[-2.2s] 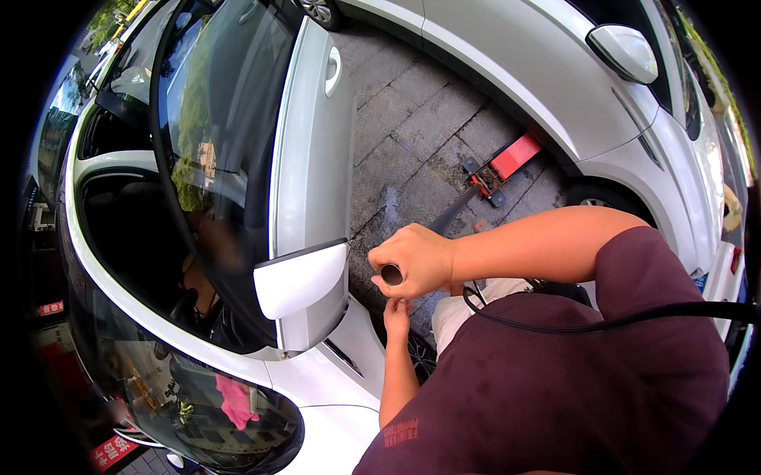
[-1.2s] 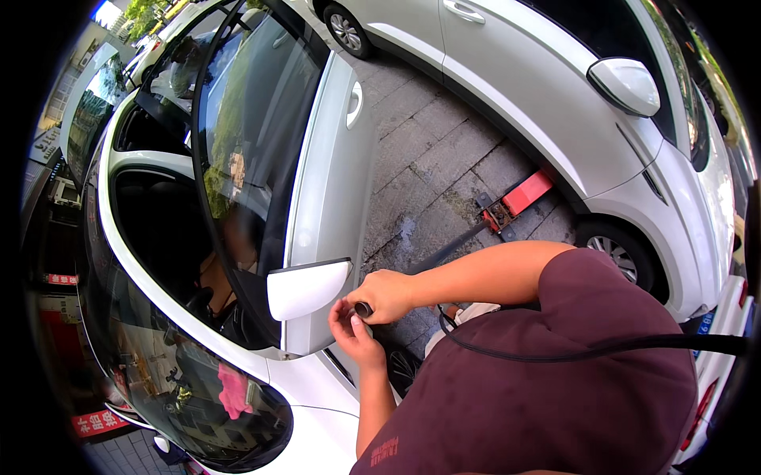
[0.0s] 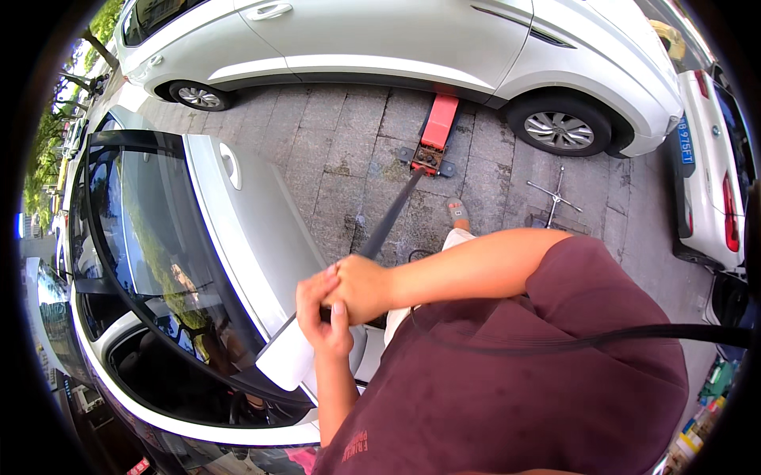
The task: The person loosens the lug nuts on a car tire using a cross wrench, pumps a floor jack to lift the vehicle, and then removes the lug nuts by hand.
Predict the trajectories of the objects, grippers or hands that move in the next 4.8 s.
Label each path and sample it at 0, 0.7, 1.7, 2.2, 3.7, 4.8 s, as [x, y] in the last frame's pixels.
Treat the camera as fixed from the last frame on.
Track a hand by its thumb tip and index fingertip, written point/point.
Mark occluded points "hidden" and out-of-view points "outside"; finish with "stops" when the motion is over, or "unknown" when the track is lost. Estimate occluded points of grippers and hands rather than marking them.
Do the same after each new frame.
long black floor jack handle: [383, 228] [431, 34] [390, 114] [408, 199] [429, 170] [395, 227]
left hand: [341, 298]/[333, 281] [449, 22]/[445, 21] [389, 88]/[398, 78] [319, 242]/[322, 208] [353, 163]/[363, 149] [339, 303]/[334, 280]
right hand: [335, 313]/[335, 303] [407, 60]/[406, 42] [360, 128]/[356, 124] [310, 268]/[309, 263] [339, 203]/[334, 190] [333, 314]/[331, 305]

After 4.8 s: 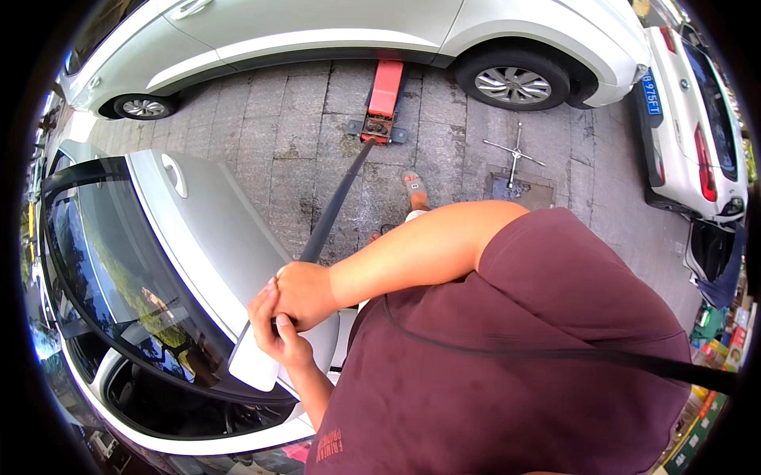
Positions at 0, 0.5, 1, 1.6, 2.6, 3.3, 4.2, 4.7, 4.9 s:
long black floor jack handle: [329, 214] [358, 52] [312, 220] [345, 82] [351, 168] [360, 64] [353, 56] [335, 211] [333, 151]
left hand: [279, 307]/[274, 282] outside [271, 287]/[271, 271] outside [275, 138]/[289, 120] outside outside [278, 300]/[281, 293] [236, 163]/[255, 150]
right hand: [284, 314]/[281, 306] outside [280, 304]/[281, 295] [286, 41]/[286, 36] [258, 183]/[256, 167] [293, 12]/outside [281, 13]/[284, 5] [275, 310]/[275, 301] [238, 202]/[230, 183]

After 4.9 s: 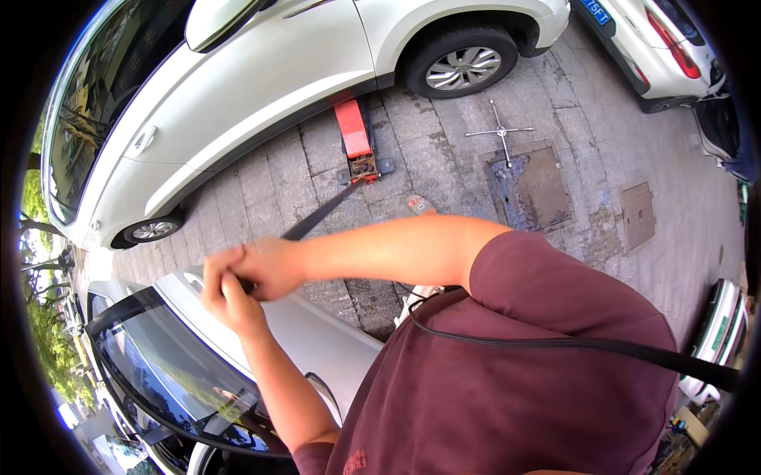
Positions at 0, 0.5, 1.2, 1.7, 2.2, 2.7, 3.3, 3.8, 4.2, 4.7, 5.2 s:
long black floor jack handle: [306, 226] [286, 191] [323, 134] [274, 112] [375, 135] stops
left hand: [227, 274]/[237, 259] [228, 176]/[241, 161] [213, 121]/[197, 125] [235, 90]/[235, 77] [318, 173]/[306, 168] [452, 141]/[450, 134] [476, 34]/[475, 26] [471, 28]/[470, 20] stops
right hand: [245, 299]/[233, 287] [240, 218]/[225, 203] [225, 174]/[219, 152] [517, 229]/[518, 227] [545, 154]/[541, 146] [617, 48]/[616, 38] [602, 75]/[609, 84] [562, 101]/[567, 104] [526, 118]/[524, 117] [507, 166]/[510, 166] [495, 158]/[496, 162]

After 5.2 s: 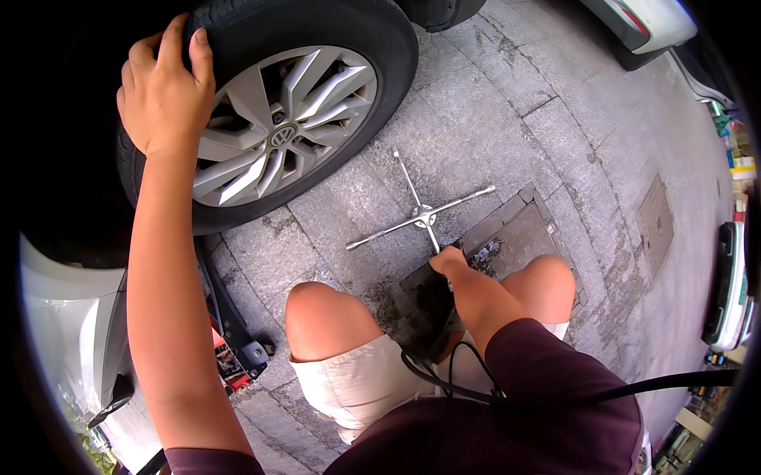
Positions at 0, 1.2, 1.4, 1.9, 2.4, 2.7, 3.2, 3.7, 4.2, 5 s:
chrome cross lug wrench: [424, 216] [361, 228] [363, 224] [346, 218] [345, 223] [348, 218] [346, 222] [351, 219] [349, 223] [350, 226]
left hand: [194, 39]/[180, 20] [351, 241]/[336, 228] [371, 231]/[354, 221] [359, 233]/[348, 232] [369, 236]/[360, 201] [355, 260]/[336, 248] [381, 258]/[388, 257] [384, 252]/[390, 254] [385, 252]/[385, 256] [376, 255]/[374, 231]
right hand: [434, 261]/[439, 262] [391, 295]/[395, 294] [395, 294]/[394, 290] [385, 280]/[390, 271] [377, 286]/[371, 274] [380, 285]/[375, 274] [383, 271]/[383, 259] [396, 260]/[396, 247] [386, 270]/[384, 294] [378, 285]/[378, 287]

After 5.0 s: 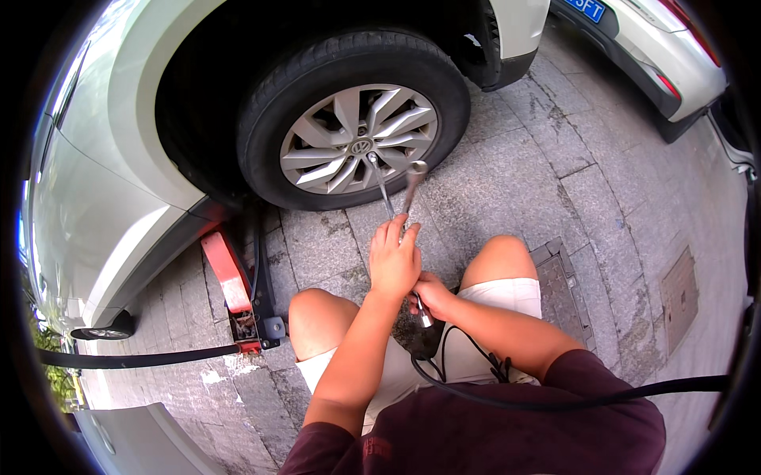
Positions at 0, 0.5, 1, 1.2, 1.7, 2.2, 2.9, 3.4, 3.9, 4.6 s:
chrome cross lug wrench: [396, 226] [394, 227] [387, 224] [396, 230] [387, 242] [381, 237] [380, 236] [378, 232] [369, 232] [378, 234]
left hand: [411, 247]/[414, 227] [420, 240]/[433, 217] [408, 241]/[389, 206] [403, 239]/[361, 224] [403, 251]/[373, 235] [396, 248]/[367, 231] [396, 245]/[370, 234] [385, 228]/[382, 231] [374, 245]/[364, 226] [380, 263]/[391, 264]
right hand: [406, 284]/[405, 286] [401, 290]/[400, 286] [408, 287]/[409, 280] [410, 286]/[414, 279] [408, 297]/[414, 290] [397, 290]/[404, 286] [396, 296]/[399, 280] [389, 298]/[391, 285] [384, 309]/[385, 309] [387, 294]/[387, 295]

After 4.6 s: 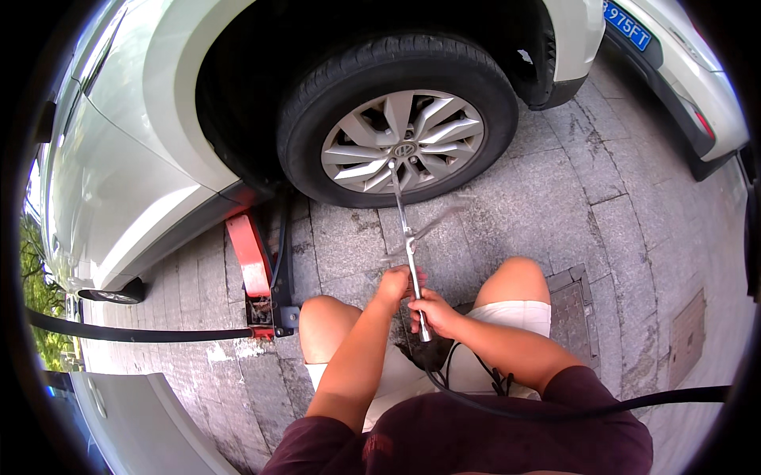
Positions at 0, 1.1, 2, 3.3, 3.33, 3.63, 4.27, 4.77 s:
chrome cross lug wrench: [409, 239] [406, 243] [403, 242] [442, 235] [443, 235] [446, 223] stops
left hand: [407, 268]/[417, 270] [416, 266]/[424, 265] [422, 263]/[425, 262] [457, 260]/[455, 265] [457, 259]/[456, 264] [462, 254]/[461, 253] [477, 239]/[481, 226] [450, 237]/[464, 246]
right hand: [411, 300]/[411, 301] [421, 290]/[415, 300] [411, 306]/[410, 308] [441, 310]/[445, 305] [442, 309]/[446, 305] [448, 294]/[449, 291] [451, 298]/[447, 279] [451, 297]/[451, 272]

